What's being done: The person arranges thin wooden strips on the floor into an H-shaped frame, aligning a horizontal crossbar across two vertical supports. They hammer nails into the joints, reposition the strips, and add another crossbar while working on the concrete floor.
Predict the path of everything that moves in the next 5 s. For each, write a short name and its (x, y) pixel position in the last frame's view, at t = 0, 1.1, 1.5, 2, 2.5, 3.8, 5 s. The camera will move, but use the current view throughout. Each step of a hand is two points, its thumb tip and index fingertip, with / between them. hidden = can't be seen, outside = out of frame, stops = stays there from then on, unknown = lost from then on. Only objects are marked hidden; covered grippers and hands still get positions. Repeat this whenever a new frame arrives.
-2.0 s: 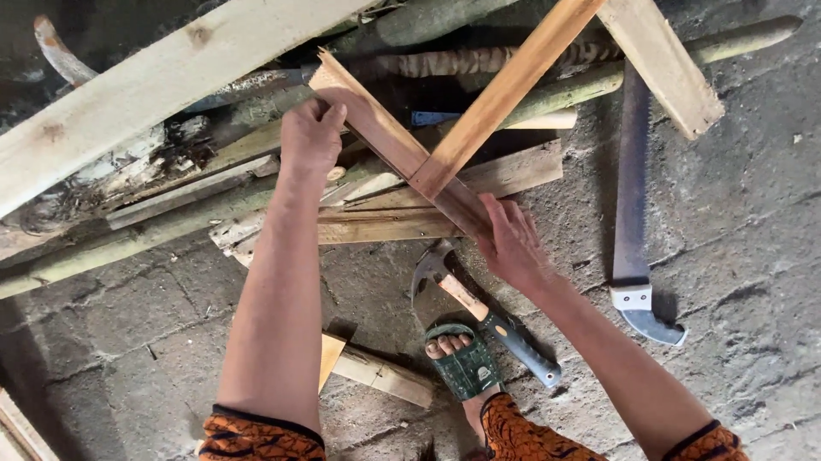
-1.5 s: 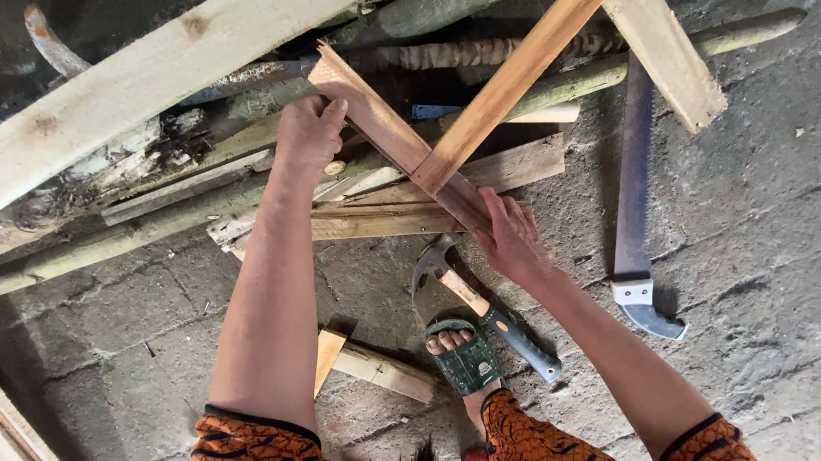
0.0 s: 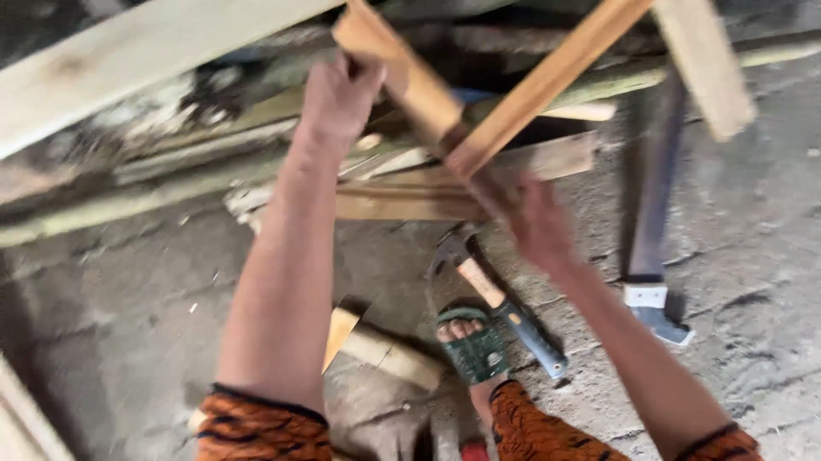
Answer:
short wooden offcut with a splintered end: (398, 70) (198, 424) (204, 424) (205, 422) (206, 422) (214, 413) (212, 416)
left hand: (373, 71)/(360, 80) (170, 440)/(176, 430) (175, 443)/(182, 429) (180, 438)/(186, 425) (187, 433)/(192, 426) stops
right hand: (497, 199)/(499, 163) (339, 361)/(307, 350) (341, 355)/(315, 346) (337, 353)/(312, 346) (327, 362)/(299, 355) (328, 357)/(303, 350) (321, 360)/(296, 354)

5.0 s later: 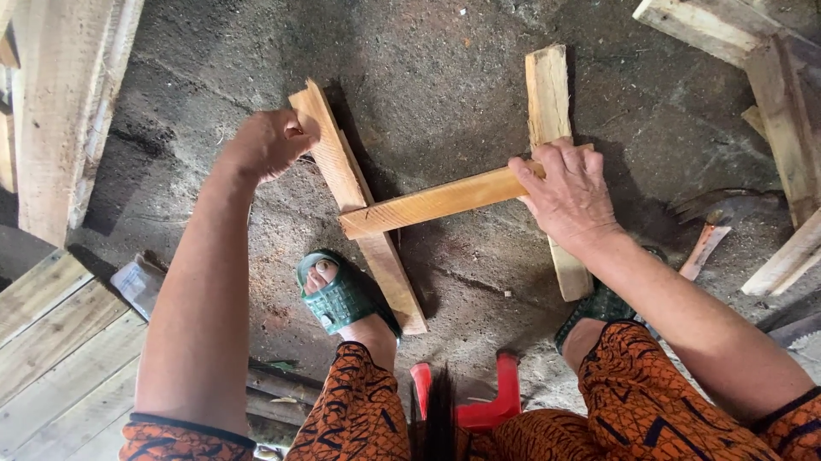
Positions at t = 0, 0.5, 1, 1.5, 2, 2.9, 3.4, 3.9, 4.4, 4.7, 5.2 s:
short wooden offcut with a splintered end: (330, 147) (331, 147) (321, 134) (201, 183) stops
left hand: (311, 143)/(305, 138) (314, 143)/(308, 137) (296, 132)/(296, 123) (177, 202)/(162, 198) (386, 257)/(331, 224) (383, 244)/(351, 215) (393, 238)/(349, 215) (387, 237)/(348, 214) (399, 229)/(360, 215) (391, 228)/(358, 216) (384, 233)/(349, 217)
right hand: (525, 195)/(520, 168) (534, 199)/(523, 169) (569, 211)/(564, 174) (694, 243)/(700, 206) (457, 251)/(421, 223) (390, 235)/(372, 209) stops

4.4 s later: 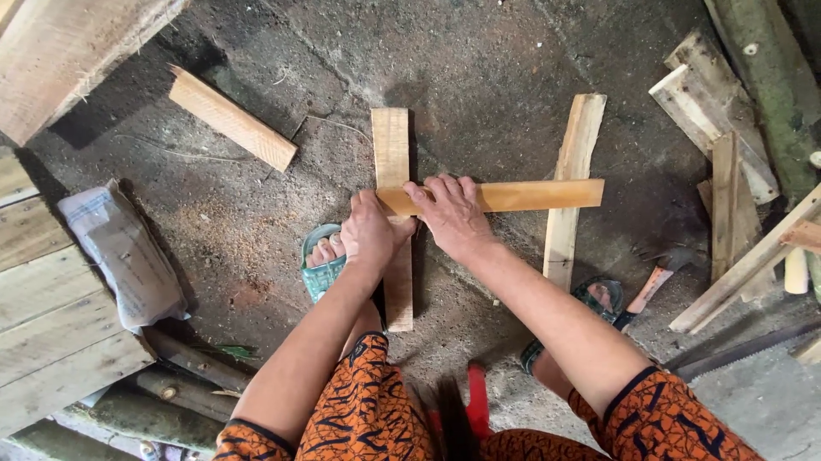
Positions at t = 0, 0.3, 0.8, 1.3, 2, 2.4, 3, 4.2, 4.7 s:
claw hammer: (639, 302) (639, 302) (639, 302) (639, 302) (639, 321) (667, 322) (632, 304) stops
left hand: (416, 223)/(380, 202) (412, 219)/(380, 202) (411, 221)/(379, 197) (409, 241)/(416, 206) (393, 245)/(408, 222) (422, 220)/(418, 188) (396, 222)/(390, 178) (390, 201)/(379, 188) (387, 203)/(381, 188)
right hand: (420, 218)/(410, 191) (420, 220)/(411, 193) (422, 217)/(413, 191) (476, 207)/(446, 179) (623, 284)/(641, 277) (658, 305)/(670, 285) (683, 291)/(667, 260) (410, 199)/(416, 206) (415, 199)/(417, 205)

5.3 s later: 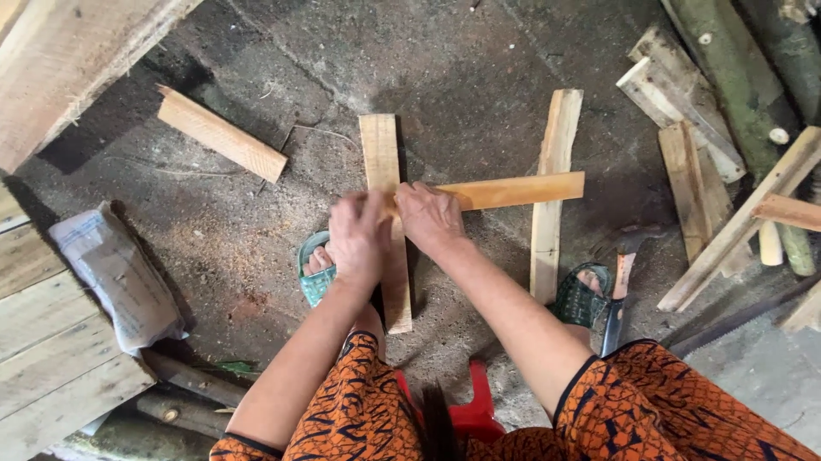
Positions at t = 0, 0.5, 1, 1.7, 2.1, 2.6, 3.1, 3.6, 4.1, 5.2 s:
claw hammer: (621, 288) (622, 287) (622, 286) (546, 269) (461, 278) (468, 280) (456, 287) (438, 264) (432, 247) (465, 264)
left hand: (386, 220)/(377, 191) (384, 215)/(393, 199) (398, 210)/(394, 202) (399, 213)/(394, 199) (397, 211)/(392, 200) (397, 212)/(393, 198) (398, 212)/(393, 201) (398, 212)/(392, 202) (399, 210)/(393, 203) (396, 218)/(385, 203)
right hand: (405, 204)/(407, 209) (603, 227)/(605, 216) (618, 274)/(633, 265) (535, 257)/(547, 251) (431, 276)/(429, 284) (443, 275)/(440, 276) (428, 277)/(431, 274) (415, 262)/(418, 251) (409, 248)/(412, 229) (431, 263)/(429, 247)

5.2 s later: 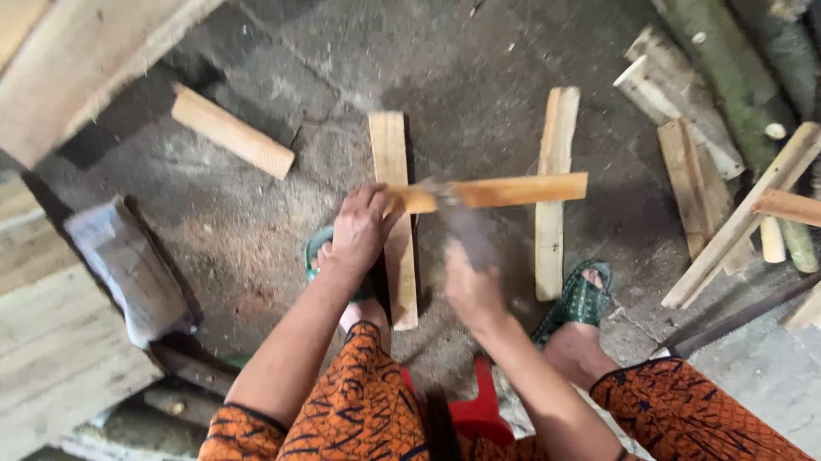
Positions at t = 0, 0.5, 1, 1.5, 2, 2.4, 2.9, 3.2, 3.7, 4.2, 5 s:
claw hammer: (468, 256) (503, 250) (650, 240) (656, 214) (662, 187) (662, 187) (662, 187) (662, 187) (662, 187) (637, 246) (481, 265)
left hand: (400, 214)/(389, 199) (399, 223)/(389, 188) (414, 215)/(410, 196) (401, 215)/(384, 188) (388, 219)/(374, 194) (376, 225)/(365, 206) (378, 224)/(364, 204) (397, 224)/(401, 213) (404, 258)/(405, 253) (376, 218)/(375, 212) (385, 216)/(383, 212)
right hand: (434, 255)/(432, 241) (485, 242)/(491, 228) (640, 231)/(658, 210) (621, 149)/(623, 129) (631, 123)/(630, 104) (624, 135)/(625, 129) (643, 118)/(637, 120) (443, 208)/(439, 197) (435, 252)/(435, 211) (628, 238)/(643, 225) (473, 272)/(473, 242)

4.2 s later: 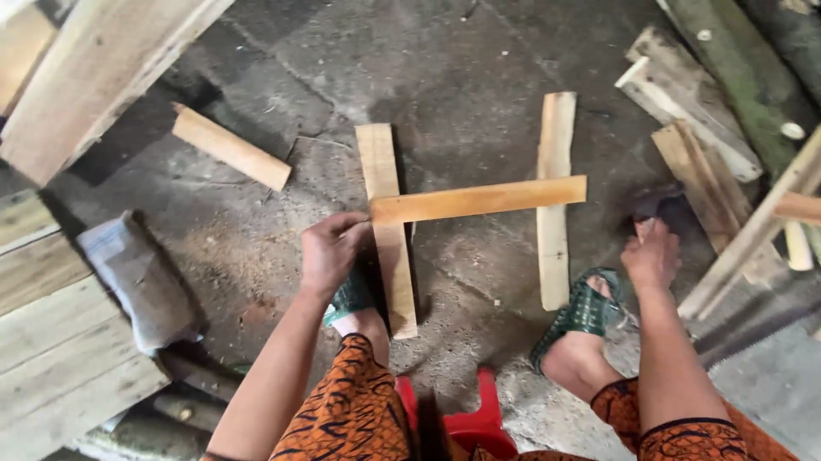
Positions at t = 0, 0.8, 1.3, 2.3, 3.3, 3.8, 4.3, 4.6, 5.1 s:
claw hammer: (648, 250) (473, 273) (444, 270) (440, 276) (438, 273) (439, 276) (456, 268) (480, 278) (439, 289)
left hand: (368, 225)/(367, 218) (379, 221)/(378, 217) (381, 220)/(381, 216) (378, 220)/(379, 218) (380, 217)/(382, 216) (383, 216)/(384, 215) (387, 218)/(386, 215) stops
right hand: (638, 241)/(653, 228) (464, 280)/(464, 249) (439, 284)/(437, 257) (434, 288)/(430, 263) (433, 284)/(428, 269) (430, 288)/(426, 264) (448, 277)/(448, 246) (471, 287)/(474, 263) (427, 294)/(438, 259)

